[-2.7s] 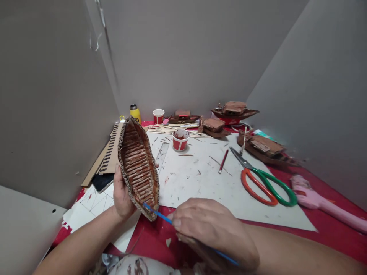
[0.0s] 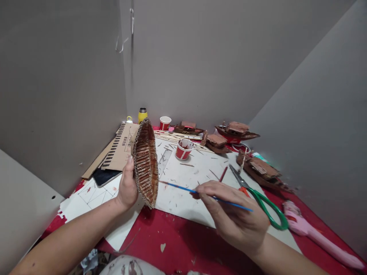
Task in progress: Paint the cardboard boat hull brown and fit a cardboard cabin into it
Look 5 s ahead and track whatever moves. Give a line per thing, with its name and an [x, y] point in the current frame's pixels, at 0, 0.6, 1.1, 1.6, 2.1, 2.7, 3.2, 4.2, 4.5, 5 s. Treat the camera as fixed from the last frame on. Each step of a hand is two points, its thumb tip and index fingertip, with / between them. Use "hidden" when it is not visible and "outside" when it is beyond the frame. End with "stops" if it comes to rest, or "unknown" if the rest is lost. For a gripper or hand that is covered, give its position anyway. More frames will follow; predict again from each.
brown cardboard boat hull: hidden [158, 181] [161, 187] [159, 186] [161, 189] [164, 197] [164, 197] [164, 186] stops
blue paintbrush: [205, 196] [209, 171] [216, 163] [220, 170] [193, 189] [194, 186] [205, 176] [186, 232] [188, 227] [192, 223]
right hand: [200, 195]/[197, 194] [206, 174]/[202, 173] [212, 164]/[211, 162] [212, 169]/[211, 168] [193, 190]/[189, 189] [195, 186]/[192, 187] [202, 178]/[200, 179] [183, 232]/[173, 225] [189, 230]/[178, 223] [189, 226]/[179, 220]

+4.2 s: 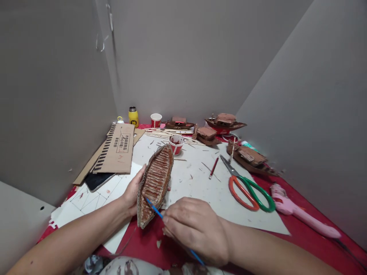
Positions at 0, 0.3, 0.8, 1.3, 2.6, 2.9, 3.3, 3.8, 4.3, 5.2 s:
brown cardboard boat hull: [155, 185] [156, 187] [156, 186] [154, 189] [149, 179] [149, 180] [146, 176] [147, 172] [143, 168] [142, 170]
blue paintbrush: [173, 229] [176, 222] [181, 217] [186, 202] [196, 181] [179, 182] [169, 164] [159, 141] [167, 140] [183, 131]
left hand: [148, 165]/[167, 178] [149, 166]/[167, 179] [150, 167]/[168, 179] [152, 168]/[165, 180] [143, 163]/[160, 170] [143, 165]/[157, 171] [141, 164]/[153, 164] [142, 162]/[152, 160] [136, 159]/[148, 156] [136, 160]/[145, 158]
right hand: [171, 229]/[161, 223] [175, 227]/[165, 221] [176, 222]/[167, 218] [174, 215]/[166, 209] [186, 187]/[180, 184] [178, 186]/[172, 182] [170, 169]/[165, 164] [165, 147]/[162, 143] [170, 148]/[166, 146] [186, 127]/[186, 131]

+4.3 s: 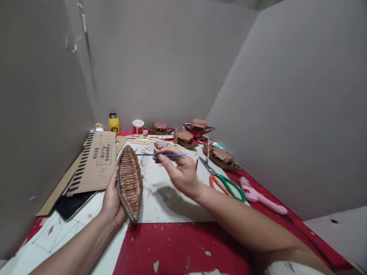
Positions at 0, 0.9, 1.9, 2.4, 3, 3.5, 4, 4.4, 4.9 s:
blue paintbrush: [162, 155] [168, 140] [168, 146] [148, 135] [129, 126] [128, 125] stops
red paper cup of brown paint: [161, 147] [161, 147] [159, 152] [141, 137] [124, 127] stops
right hand: [158, 159]/[154, 156] [169, 134]/[169, 138] [155, 156]/[163, 135] [136, 142]/[144, 126] [122, 126]/[125, 124] unknown

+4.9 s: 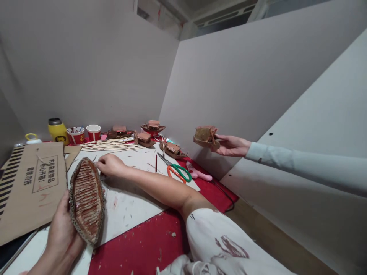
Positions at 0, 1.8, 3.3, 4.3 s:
brown cardboard boat hull: [87, 200] [132, 174] [141, 190] [137, 188]
right hand: [94, 165]/[100, 171] [136, 196]/[139, 174] [148, 203]/[139, 169] [147, 195]/[140, 165]

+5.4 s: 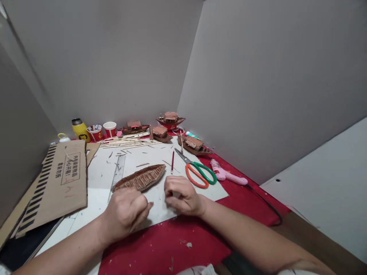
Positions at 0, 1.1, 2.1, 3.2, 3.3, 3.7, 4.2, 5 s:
brown cardboard boat hull: [140, 180] [140, 180] [140, 180] [145, 179] [146, 180] [145, 184] [142, 193] [154, 200]
large printed cardboard sheet: [57, 180] [57, 180] [57, 180] [57, 180] [57, 180] [57, 180] [57, 180] [55, 168]
left hand: [147, 203]/[141, 215] [171, 224]/[150, 230] [167, 217]/[153, 232] [143, 198]/[137, 162] [142, 199]/[136, 163] [145, 203]/[137, 167] [136, 175]/[133, 168] [86, 182]/[78, 159]
right hand: [166, 200]/[171, 201] [169, 230]/[172, 225] [167, 197]/[166, 203] [168, 222]/[174, 228] [168, 223]/[172, 227] [165, 220]/[166, 223] [164, 189]/[159, 174] [161, 182]/[158, 163]

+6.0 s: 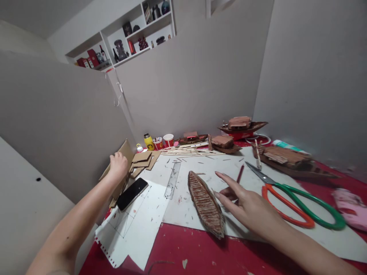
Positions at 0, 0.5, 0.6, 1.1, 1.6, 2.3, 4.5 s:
small cardboard piece with striped edge: [141, 157] [146, 154] [146, 154] [131, 145] [184, 164] [204, 192] [218, 177]
left hand: [129, 165]/[126, 159] [147, 159]/[145, 155] [148, 158]/[146, 154] [132, 143]/[131, 143] [171, 161]/[169, 163] [197, 192]/[206, 192] unknown
right hand: [217, 192]/[213, 173] [219, 189]/[214, 172] [219, 190]/[214, 173] [218, 191]/[214, 173] [219, 183]/[210, 180] [217, 198]/[211, 199] [226, 188]/[228, 184]

